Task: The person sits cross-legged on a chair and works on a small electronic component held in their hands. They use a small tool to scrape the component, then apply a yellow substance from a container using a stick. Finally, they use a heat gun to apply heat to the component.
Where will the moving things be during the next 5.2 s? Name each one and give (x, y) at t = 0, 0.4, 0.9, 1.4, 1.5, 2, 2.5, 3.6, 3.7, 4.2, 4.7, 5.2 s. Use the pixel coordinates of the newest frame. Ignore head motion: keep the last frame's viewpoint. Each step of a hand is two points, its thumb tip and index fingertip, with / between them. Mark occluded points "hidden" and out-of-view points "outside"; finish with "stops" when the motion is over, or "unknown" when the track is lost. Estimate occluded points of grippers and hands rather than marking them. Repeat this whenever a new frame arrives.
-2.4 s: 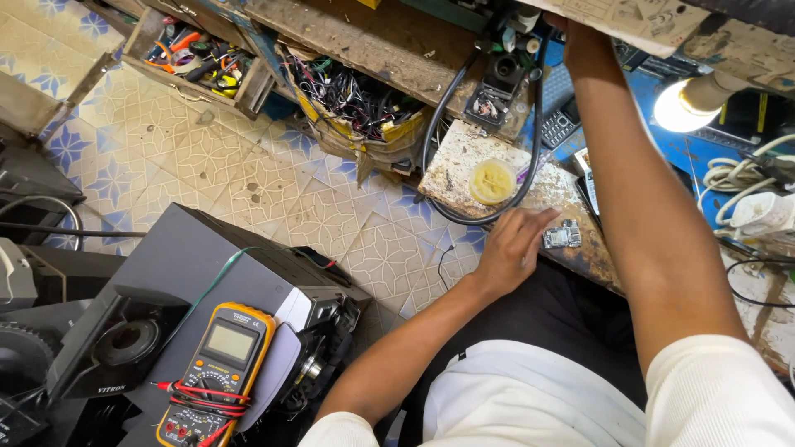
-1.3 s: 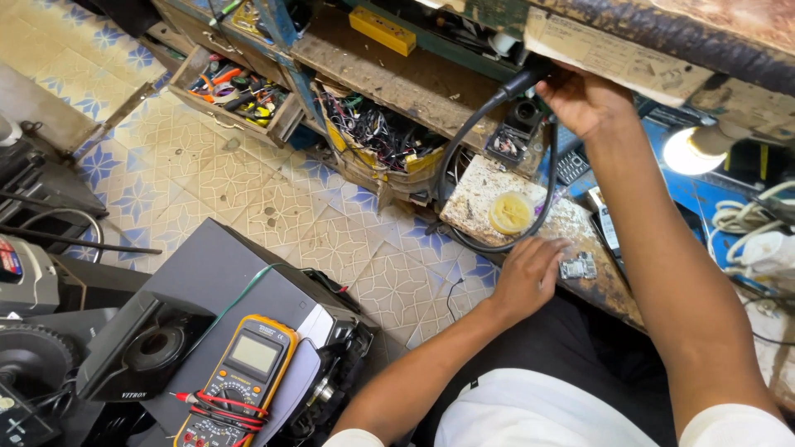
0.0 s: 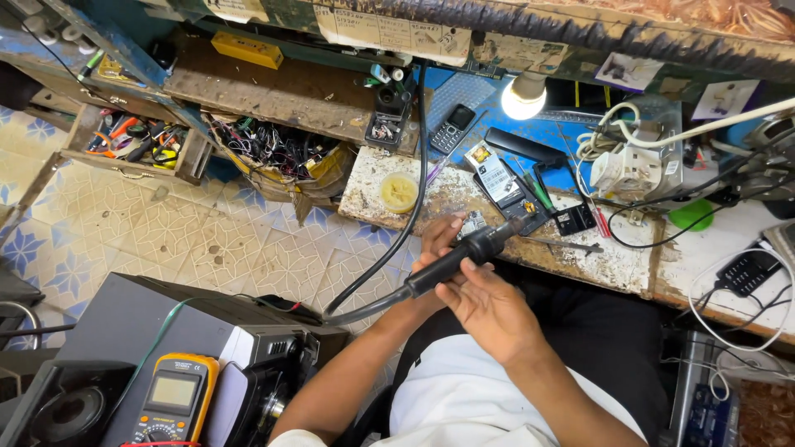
black heat gun with hose: (462, 257) (460, 268) (454, 254) (558, 234) (582, 224) (542, 224) (542, 219) (512, 202) (511, 203) (509, 204) stops
left hand: (434, 254)/(462, 218) (489, 278)/(472, 236) (476, 270)/(471, 237) (488, 254)/(508, 258) (486, 253)/(512, 266) (491, 260)/(516, 272) (482, 249)/(507, 261) (438, 227)/(454, 229) stops
right hand: (461, 262)/(442, 253) (456, 274)/(429, 272) (458, 314)/(443, 299) (534, 222)/(544, 212) (565, 206)/(573, 198) (521, 201)/(530, 199) (531, 198)/(543, 188) (509, 187)/(514, 181) (509, 187)/(513, 181) (507, 192)/(513, 173) stops

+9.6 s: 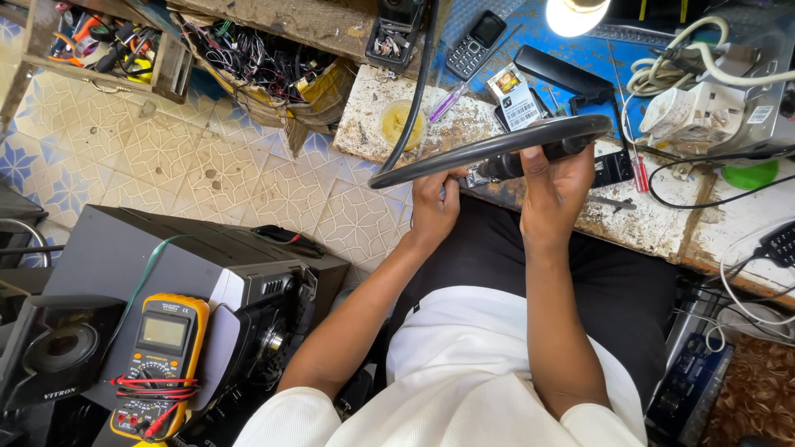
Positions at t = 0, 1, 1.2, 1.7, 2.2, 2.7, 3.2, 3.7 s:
black heat gun with hose: (529, 158) (540, 155) (538, 156) (535, 157) (541, 156) (546, 155) (546, 156) (537, 156)
right hand: (535, 140)/(544, 125) (540, 141)/(558, 113) (537, 141)/(555, 111) (539, 140)/(551, 122) (544, 138)/(548, 138) (548, 135)/(556, 134) (547, 138)/(559, 122) (537, 141)/(558, 120)

